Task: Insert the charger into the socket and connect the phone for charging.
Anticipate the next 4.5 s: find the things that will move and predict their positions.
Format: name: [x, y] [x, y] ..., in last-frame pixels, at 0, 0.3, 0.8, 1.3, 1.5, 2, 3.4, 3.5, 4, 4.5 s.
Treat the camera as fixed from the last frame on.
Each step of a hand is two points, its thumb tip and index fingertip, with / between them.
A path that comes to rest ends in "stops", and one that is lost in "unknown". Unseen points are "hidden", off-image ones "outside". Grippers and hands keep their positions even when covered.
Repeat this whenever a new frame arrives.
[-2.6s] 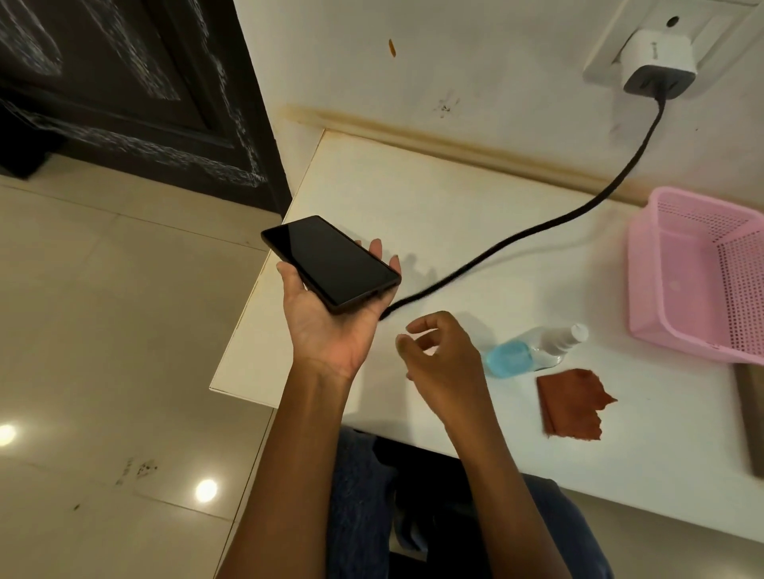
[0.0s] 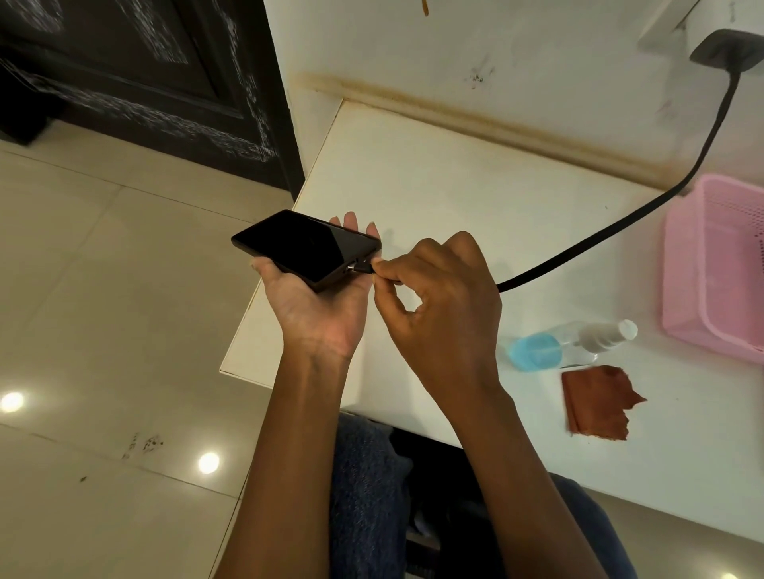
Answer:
black smartphone: [307, 248] [311, 248] [311, 247] [320, 241] [335, 237] [423, 193] [462, 213] stops
black charging cable: [603, 235] [609, 249] [601, 255] [608, 261] [621, 274] [638, 319] stops
left hand: [300, 251]/[337, 231] [272, 238]/[327, 219] [271, 238]/[333, 222] [289, 234]/[349, 222] [305, 236]/[355, 219] [380, 194]/[438, 173] [422, 205]/[486, 187] [426, 206]/[491, 191] stops
right hand: [395, 274]/[389, 265] [403, 268]/[399, 284] [414, 275]/[403, 301] [410, 293]/[400, 296] [410, 286]/[408, 278] [552, 208]/[535, 223] [740, 50]/[742, 69] [750, 34]/[737, 90] [756, 130]/outside [704, 144]/outside

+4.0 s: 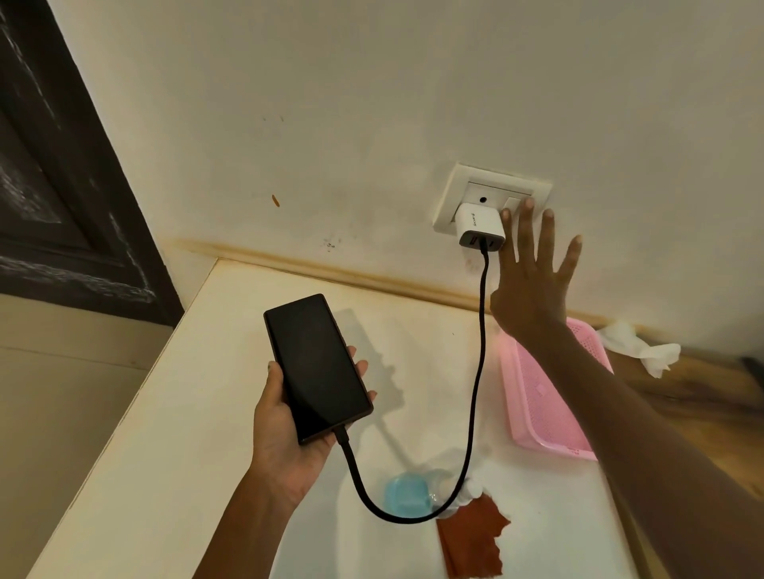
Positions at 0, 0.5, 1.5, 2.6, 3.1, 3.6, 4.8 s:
black smartphone: [318, 367] [321, 367] [325, 365] [326, 365] [313, 358] [280, 358] [341, 370]
black charging cable: [469, 451] [469, 451] [469, 451] [469, 451] [469, 451] [491, 389] [538, 326]
left hand: [280, 359]/[336, 344] [285, 358]/[338, 343] [289, 357]/[341, 342] [290, 355]/[340, 339] [274, 355]/[322, 333] [249, 361]/[289, 332] [339, 380]/[321, 364]
right hand: [519, 283]/[513, 210] [497, 289]/[507, 216] [489, 288]/[502, 218] [487, 293]/[498, 225] [481, 308]/[447, 345] [506, 336]/[485, 314] [573, 310]/[571, 291]

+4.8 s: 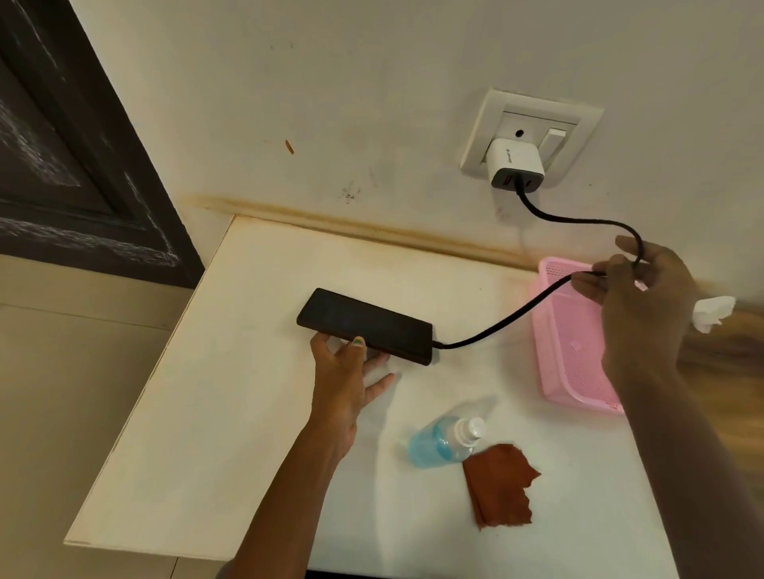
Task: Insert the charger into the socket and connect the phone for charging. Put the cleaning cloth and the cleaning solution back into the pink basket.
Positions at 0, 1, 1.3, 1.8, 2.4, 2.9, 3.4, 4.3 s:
black smartphone: [365, 326] [381, 331] stops
black charging cable: [581, 273] [601, 310] stops
reddish-brown cleaning cloth: [500, 486] [500, 486] [495, 489] [524, 502] [664, 361] [598, 374] stops
clear spray bottle of blue solution: [444, 441] [444, 441] [444, 441] [444, 441] [444, 441] [444, 441] [525, 427] [686, 332]
left hand: [364, 335]/[344, 319] [385, 399]/[389, 383] [431, 453]/[407, 409] [498, 449]/[458, 413] [506, 444]/[462, 408] [508, 440]/[466, 407] [508, 444]/[464, 405] [508, 436]/[469, 390]
right hand: [623, 255]/[621, 234] [523, 447]/[524, 428] [485, 464]/[517, 437] [523, 470]/[541, 475] [661, 357]/[673, 341] [616, 358]/[623, 332] [492, 438]/[517, 384] [625, 328]/[659, 310]

